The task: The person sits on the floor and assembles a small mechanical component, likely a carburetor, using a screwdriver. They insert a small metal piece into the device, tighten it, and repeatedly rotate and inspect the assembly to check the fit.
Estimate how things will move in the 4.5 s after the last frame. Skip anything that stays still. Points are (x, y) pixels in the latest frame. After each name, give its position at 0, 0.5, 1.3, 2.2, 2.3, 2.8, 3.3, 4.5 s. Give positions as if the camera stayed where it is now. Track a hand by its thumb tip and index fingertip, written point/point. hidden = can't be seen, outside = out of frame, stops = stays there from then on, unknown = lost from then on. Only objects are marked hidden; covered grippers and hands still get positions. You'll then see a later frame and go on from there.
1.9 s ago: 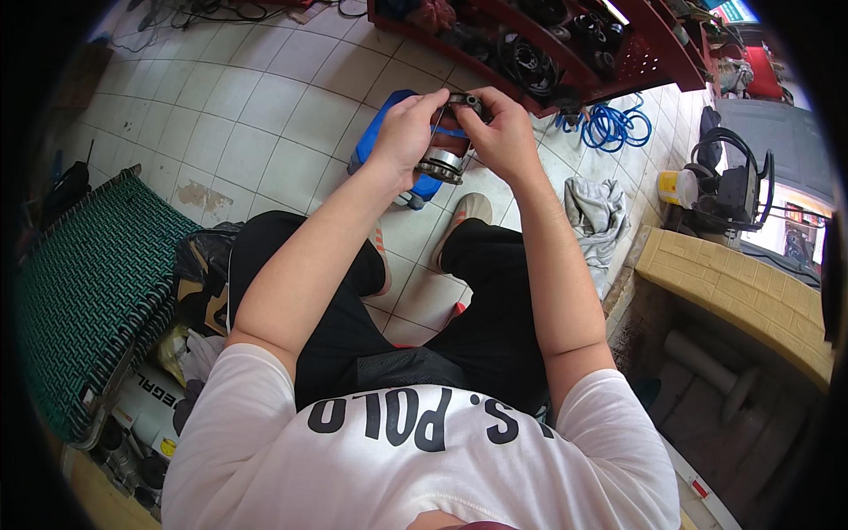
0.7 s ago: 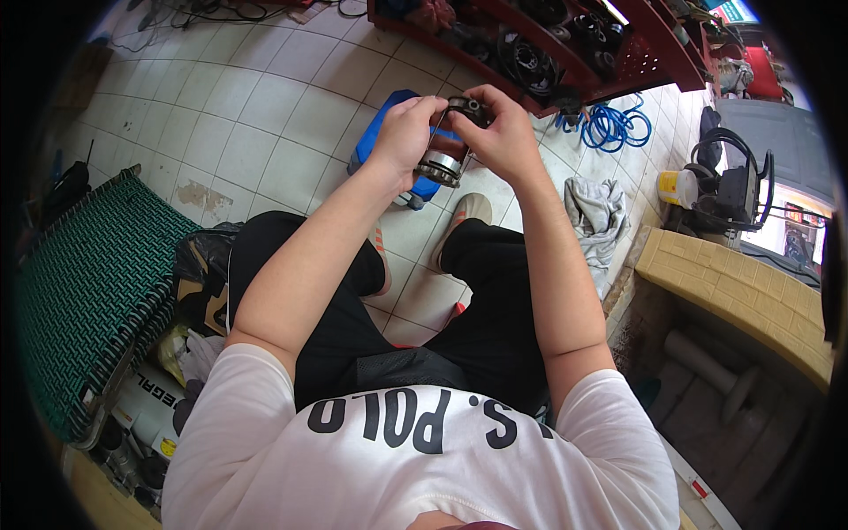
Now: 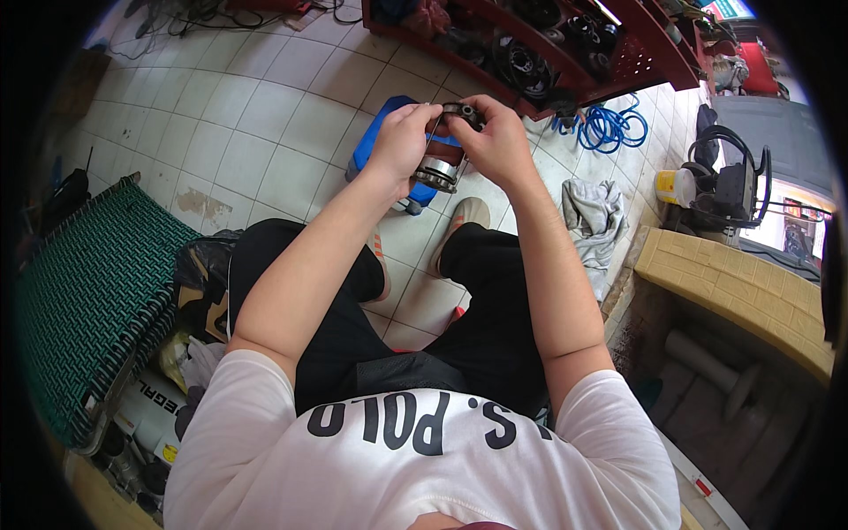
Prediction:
metal ring and sprocket assembly: (445, 146) (443, 145) (422, 119) (427, 130) stops
left hand: (438, 108)/(447, 118) (436, 104)/(439, 112) (403, 83)/(411, 92) (441, 101)/(419, 95) (441, 102)/(419, 94) (439, 105)/(417, 93) (444, 110)/(424, 91) (452, 111)/(429, 87)
right hand: (453, 122)/(459, 112) (452, 117)/(446, 103) (469, 109)/(469, 94) (460, 109)/(461, 105) (460, 108)/(459, 105) (456, 115)/(461, 107) (463, 117)/(468, 110) (467, 119)/(465, 112)

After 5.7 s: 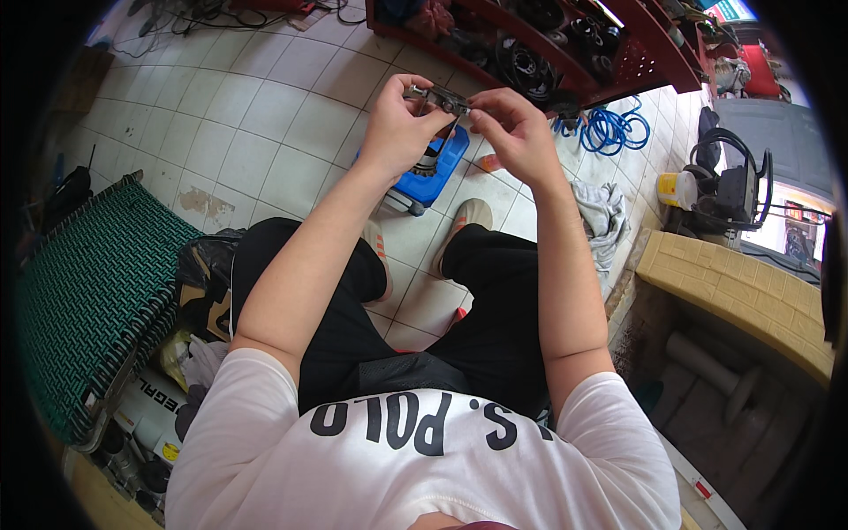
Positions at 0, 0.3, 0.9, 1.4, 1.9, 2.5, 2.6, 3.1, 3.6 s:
right hand: (475, 116)/(475, 108) (478, 111)/(475, 107) (472, 116)/(472, 113) (469, 117)/(470, 114) (472, 115)/(474, 110) (472, 116)/(473, 110) (471, 116)/(473, 111) (472, 123)/(474, 115) (476, 116)/(470, 127)

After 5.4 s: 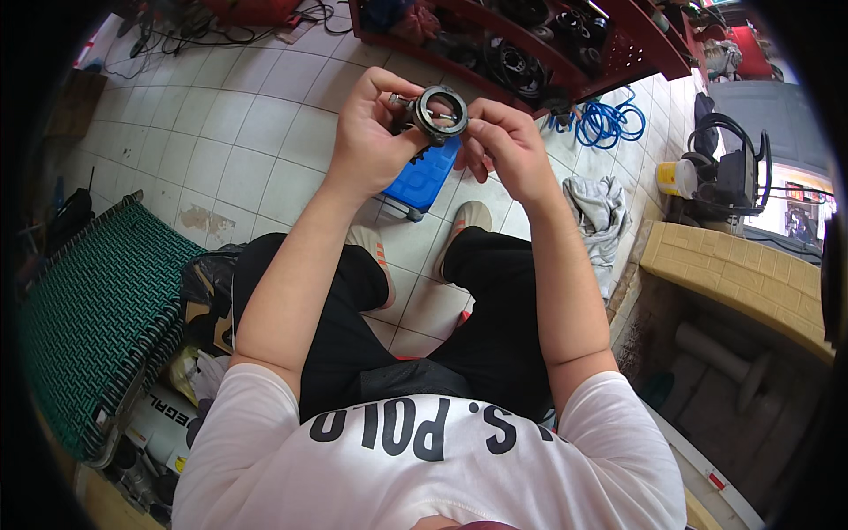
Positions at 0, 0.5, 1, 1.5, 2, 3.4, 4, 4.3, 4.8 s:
metal ring and sprocket assembly: (432, 122) (427, 118) (422, 119) (421, 118) (424, 115) (415, 121) (447, 124) (451, 131) (458, 140)
left hand: (441, 128)/(417, 92) (435, 125)/(412, 86) (427, 126)/(405, 87) (428, 120)/(407, 83) (428, 122)/(408, 89) (424, 102)/(397, 79) (411, 90)/(416, 87) (414, 95)/(419, 88) (428, 98)/(433, 89)
right hand: (470, 124)/(463, 139) (463, 123)/(457, 125) (466, 106)/(465, 146) (460, 118)/(460, 119) (459, 108)/(451, 141) (464, 99)/(453, 112) (458, 109)/(445, 115) (456, 107)/(441, 113) (454, 110)/(457, 118)

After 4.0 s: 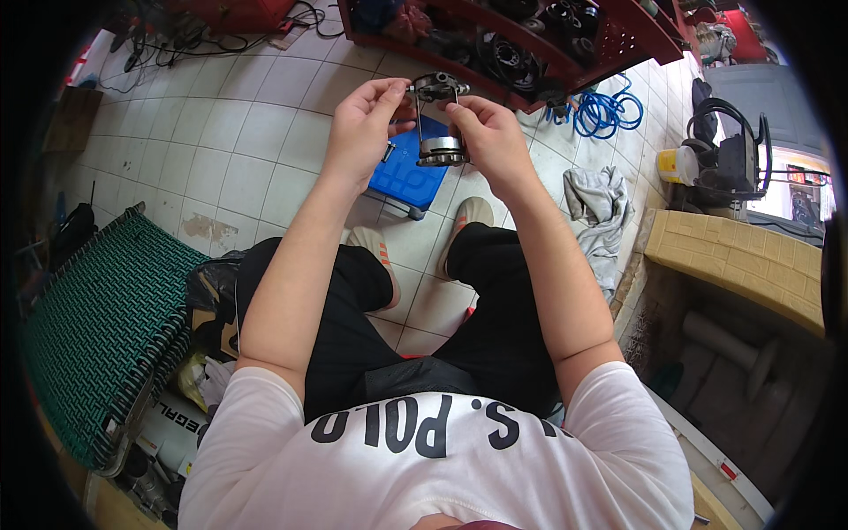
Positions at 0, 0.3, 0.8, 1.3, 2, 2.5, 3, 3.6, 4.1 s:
metal ring and sprocket assembly: (440, 121) (445, 127) (452, 136) stops
left hand: (402, 89)/(408, 85) (406, 93)/(411, 86) (419, 95)/(424, 86) (423, 101)/(425, 87) (418, 94)/(423, 87) (415, 98)/(418, 86) (420, 101)/(422, 92) (420, 99)/(425, 97) (419, 100)/(423, 105)

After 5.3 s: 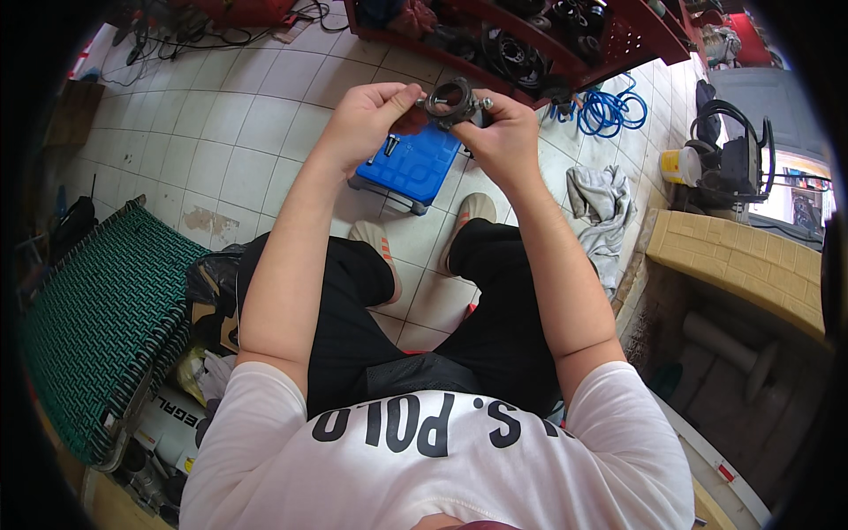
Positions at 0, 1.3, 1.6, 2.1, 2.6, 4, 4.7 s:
metal ring and sprocket assembly: (454, 109) (464, 119) (463, 123) (460, 124) stops
right hand: (444, 118)/(449, 99) (457, 108)/(454, 106) (454, 102)/(451, 106) (450, 99)/(454, 116) (445, 111)/(446, 118) (450, 109)/(451, 115) (449, 108)/(446, 110)

